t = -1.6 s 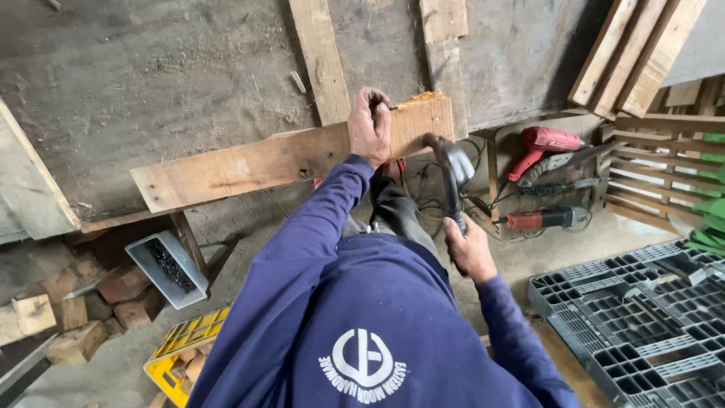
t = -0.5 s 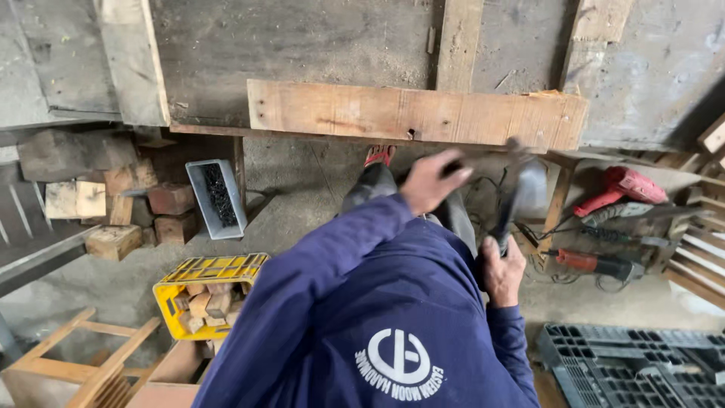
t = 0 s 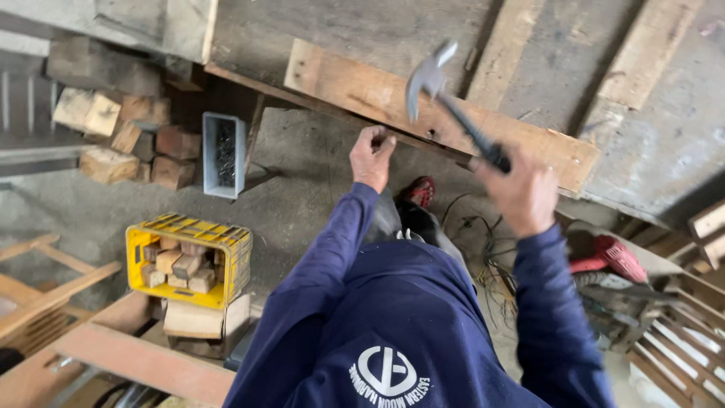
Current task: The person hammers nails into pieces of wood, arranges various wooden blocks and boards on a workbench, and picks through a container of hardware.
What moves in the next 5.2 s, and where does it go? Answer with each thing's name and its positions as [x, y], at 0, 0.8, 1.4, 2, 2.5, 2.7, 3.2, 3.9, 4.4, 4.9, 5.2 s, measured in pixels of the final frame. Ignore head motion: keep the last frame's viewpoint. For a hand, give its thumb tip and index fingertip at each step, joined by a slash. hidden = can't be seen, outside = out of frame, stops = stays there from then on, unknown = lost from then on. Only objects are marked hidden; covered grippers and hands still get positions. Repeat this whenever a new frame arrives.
claw hammer with black wrapped handle: [457, 113] [520, 79] stops
long wooden plank with knot hole: [439, 116] [466, 130] [459, 125] [469, 121] [476, 125] [476, 123] [467, 118] [465, 118] [469, 116] [465, 107] [461, 101]
left hand: [393, 139]/[385, 131] [286, 74]/[290, 67] [293, 78]/[292, 66] [294, 77]/[286, 62] [427, 132]/[451, 63] [428, 129]/[454, 64] [429, 126]/[457, 66] [434, 127]/[455, 68] [436, 130]/[460, 67] [437, 127]/[460, 65] [435, 129]/[461, 52]
right hand: [476, 165]/[500, 153] [346, 128]/[367, 102] [329, 106]/[346, 67] [347, 122]/[359, 106] [450, 143]/[496, 110] [447, 137]/[478, 98] [452, 138]/[484, 96] [453, 138]/[489, 98] [456, 133]/[494, 92] [462, 128]/[493, 88] [460, 126]/[497, 81]

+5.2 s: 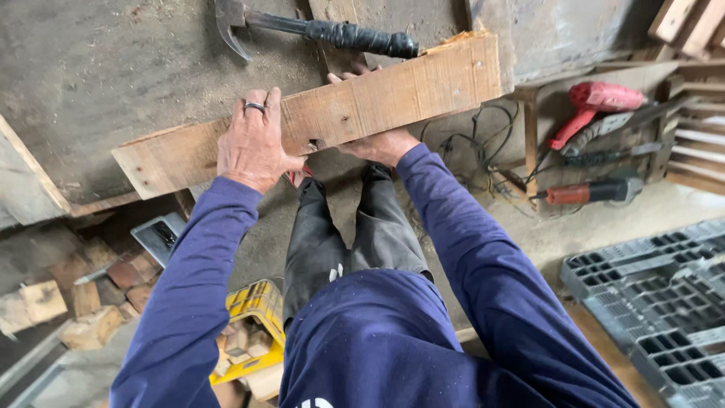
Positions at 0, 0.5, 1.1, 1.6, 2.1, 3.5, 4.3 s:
claw hammer with black wrapped handle: [314, 29] [313, 49] [364, 25] [407, 175] [395, 175] [403, 180] [513, 317]
metal nail: hidden hidden [298, 186] [313, 130] [330, 106] [335, 113] [335, 113]
left hand: [305, 165]/[273, 83] [285, 207]/[286, 202] [297, 196]/[295, 180] [320, 136]/[323, 127] [343, 114]/[338, 107] [298, 73]/[295, 67] [292, 71]/[282, 61]
right hand: [333, 140]/[337, 78] [386, 91]/[381, 75] [379, 47]/[383, 27] [391, 223]/[395, 221] [385, 218]/[391, 217] [393, 235]/[394, 231] [435, 281]/[409, 230]

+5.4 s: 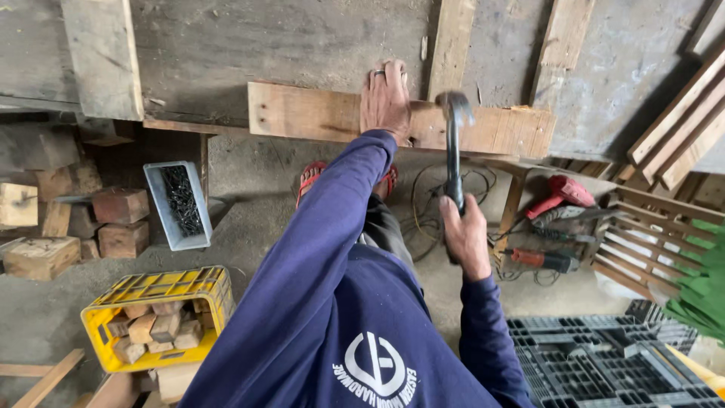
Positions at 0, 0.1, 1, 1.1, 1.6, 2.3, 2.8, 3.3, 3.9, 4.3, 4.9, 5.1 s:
claw hammer with black wrapped handle: [454, 170] [451, 131] [481, 57] stops
handful of dark nails: hidden hidden hidden hidden hidden hidden [137, 238] [147, 238] [144, 240] [152, 243] [149, 233] [144, 230]
left hand: [412, 84]/[400, 69] [396, 78]/[394, 63] [270, 228]/[273, 224] [234, 246]/[235, 242] [146, 248]/[130, 247] [116, 213]/[124, 212] [119, 238]/[134, 234] [136, 234]/[141, 229] [128, 234]/[139, 233] [134, 236]/[146, 228] [132, 230]/[143, 228] [122, 231]/[135, 228]
right hand: [445, 202]/[455, 202] [446, 173]/[462, 156] [295, 243]/[297, 241] [253, 250]/[256, 248] [128, 242]/[113, 233] [141, 223]/[137, 221] [131, 210]/[126, 202] [137, 209]/[143, 204] [130, 219]/[129, 215] [150, 209]/[150, 207] [132, 212]/[136, 210] [133, 228]/[136, 224]

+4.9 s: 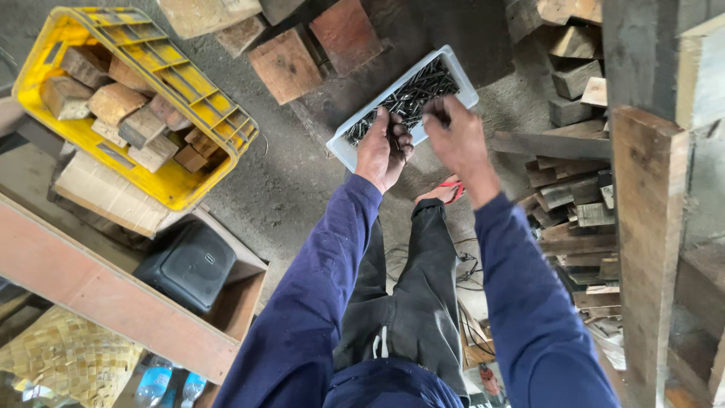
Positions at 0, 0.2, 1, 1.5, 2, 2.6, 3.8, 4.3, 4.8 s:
claw hammer with black wrapped handle: [707, 268] [707, 268] [707, 268] [707, 268] [707, 268] [707, 268] [494, 242] [500, 261] [508, 255]
handful of dark nails: [395, 138] [401, 136] [525, 250] [602, 323] [639, 320] hidden hidden hidden hidden
metal nail: hidden hidden [535, 260] [617, 330] [659, 364] hidden [672, 332] [668, 335] [666, 331]
left hand: [379, 108]/[394, 123] [373, 101]/[392, 119] [537, 194]/[538, 222] [630, 301]/[629, 315] [688, 297]/[673, 317] [706, 348]/[695, 344] [669, 336]/[673, 331] [666, 338]/[671, 334] [662, 333]/[667, 331]
right hand: [429, 116]/[429, 111] [424, 150]/[426, 143] [536, 273]/[542, 266] [617, 342]/[621, 334] [665, 371]/[667, 360] [717, 393]/[714, 391] [561, 359]/[558, 354] [582, 388]/[573, 381] [585, 386]/[576, 382]

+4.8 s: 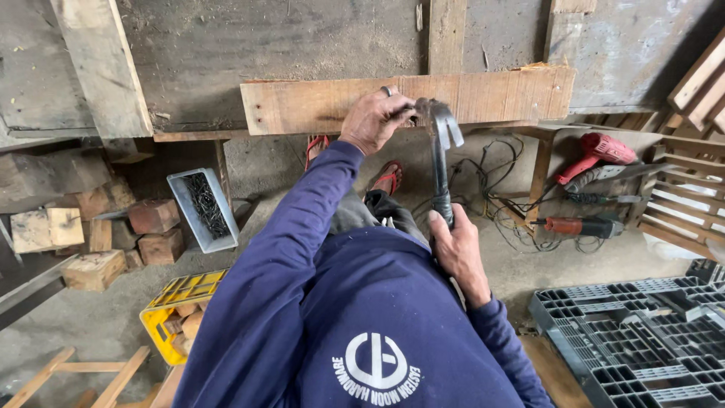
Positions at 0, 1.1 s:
claw hammer with black wrapped handle: [441, 172] [545, 148]
left hand: [410, 114]/[413, 107] [361, 59]/[358, 66]
right hand: [434, 214]/[438, 218] [508, 201]/[494, 191]

